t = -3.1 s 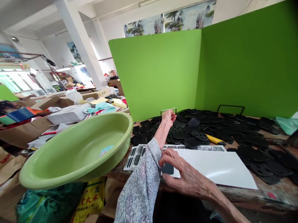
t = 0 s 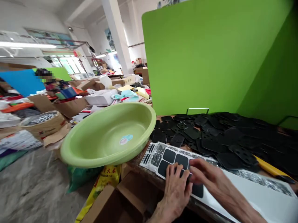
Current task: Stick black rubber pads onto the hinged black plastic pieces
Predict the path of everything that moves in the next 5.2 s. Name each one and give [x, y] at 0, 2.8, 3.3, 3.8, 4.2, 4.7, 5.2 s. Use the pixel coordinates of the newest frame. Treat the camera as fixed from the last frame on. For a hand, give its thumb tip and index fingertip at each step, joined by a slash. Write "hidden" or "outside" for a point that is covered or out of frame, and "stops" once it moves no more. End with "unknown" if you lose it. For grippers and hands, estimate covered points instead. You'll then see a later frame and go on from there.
hinged black plastic piece: hidden outside outside [296, 184] [230, 195] [205, 210] [202, 206]
right hand: [195, 168]/[192, 168] outside outside outside [237, 217]/[230, 188] outside/[210, 200] [216, 222]/[206, 203]

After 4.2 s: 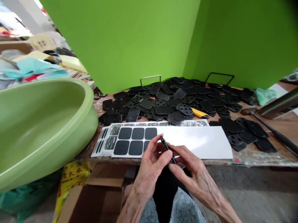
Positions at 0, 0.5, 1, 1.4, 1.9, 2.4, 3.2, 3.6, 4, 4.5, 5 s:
hinged black plastic piece: [168, 151] [150, 172] [149, 170] [150, 177] [153, 176] [132, 177] [139, 162] [132, 159] [137, 171] [136, 181] [140, 163]
yellow utility knife: [199, 113] [199, 113] [199, 113] [199, 113] [199, 113] hidden hidden hidden [162, 183] [159, 188] [164, 165]
left hand: [170, 150]/[163, 136] [140, 170]/[149, 150] [144, 169]/[149, 163] [140, 179]/[147, 192] [125, 181]/[140, 160] [128, 166]/[137, 161] [142, 143]/[148, 143] [139, 153]/[146, 152] [144, 167]/[149, 161] [140, 179]/[144, 168] [123, 138]/[137, 136]
right hand: [171, 166]/[167, 146] [162, 182]/[150, 165] [157, 178]/[150, 167] [170, 160]/[163, 176] [172, 168]/[162, 174] [159, 177]/[144, 188] unknown

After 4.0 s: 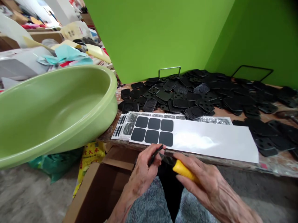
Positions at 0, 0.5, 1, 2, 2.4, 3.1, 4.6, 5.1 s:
hinged black plastic piece: [154, 155] [152, 164] [159, 147] [157, 119] [157, 143] [165, 152] [168, 165] [166, 175]
yellow utility knife: [183, 168] [179, 173] [183, 153] [180, 125] [166, 161] [198, 159] [199, 184] [197, 193]
left hand: [163, 152]/[167, 148] [157, 162]/[161, 153] [146, 121]/[157, 123] [162, 125]/[150, 115] [155, 139]/[157, 126] [160, 157]/[161, 152] [147, 162]/[157, 147] [156, 170]/[157, 157]
right hand: [182, 178]/[175, 156] [179, 175]/[171, 157] [174, 155]/[174, 156] [171, 117]/[170, 116] [165, 161]/[162, 142] [183, 159]/[188, 164] [189, 173]/[191, 178] [182, 188]/[188, 203]

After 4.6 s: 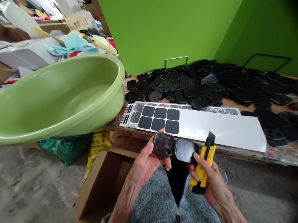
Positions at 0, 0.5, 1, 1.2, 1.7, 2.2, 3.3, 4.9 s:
hinged black plastic piece: [175, 147] [173, 156] [176, 154] [171, 156] [170, 157] [161, 160] [167, 161] hidden
yellow utility knife: [204, 164] [202, 171] [197, 167] [192, 170] [185, 172] [178, 172] [196, 168] [237, 188]
left hand: [155, 142]/[164, 131] [163, 150]/[164, 140] [166, 151]/[167, 138] [174, 154]/[165, 140] [176, 165]/[166, 145] [159, 162]/[160, 150] [160, 157]/[159, 158] [191, 156]/[189, 159]
right hand: [195, 154]/[197, 160] [188, 166]/[193, 180] [184, 162]/[186, 172] [179, 164]/[182, 174] [179, 170]/[178, 170] [176, 172]/[171, 162] [184, 163]/[189, 172] [228, 179]/[225, 184]

